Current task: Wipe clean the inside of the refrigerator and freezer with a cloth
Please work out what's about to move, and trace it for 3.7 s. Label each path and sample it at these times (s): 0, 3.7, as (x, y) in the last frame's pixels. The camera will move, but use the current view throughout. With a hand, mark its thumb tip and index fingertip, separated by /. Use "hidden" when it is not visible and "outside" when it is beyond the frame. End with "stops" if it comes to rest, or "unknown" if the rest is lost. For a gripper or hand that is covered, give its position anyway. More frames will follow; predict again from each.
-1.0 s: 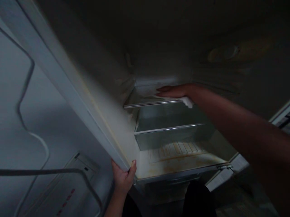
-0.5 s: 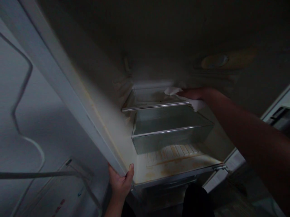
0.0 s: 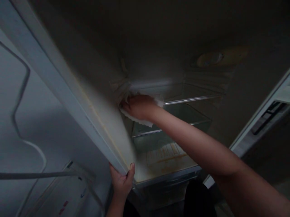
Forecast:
white cloth: (140, 111) (192, 102)
right hand: (119, 104)/(128, 109) (198, 93)/(192, 83)

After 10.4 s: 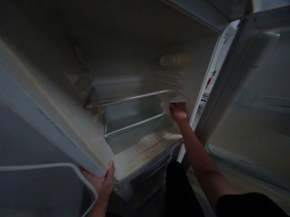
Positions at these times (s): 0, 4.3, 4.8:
white cloth: (174, 104) hidden (143, 112)

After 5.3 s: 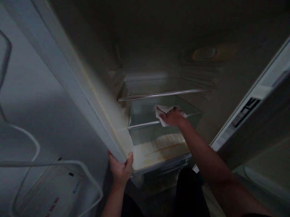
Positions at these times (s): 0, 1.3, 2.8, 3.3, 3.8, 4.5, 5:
white cloth: (168, 115) (164, 133) (145, 158) (187, 144) (154, 154) (178, 140) (173, 130)
left hand: (131, 151)/(116, 144) (130, 152)/(113, 145) (133, 151)/(116, 144) (132, 152)/(107, 143) (133, 152)/(112, 144) stops
right hand: (160, 114)/(166, 112) (177, 127)/(171, 125) (136, 163)/(137, 157) (185, 143)/(191, 135) (149, 154)/(150, 147) (175, 137)/(175, 135) (164, 124)/(161, 124)

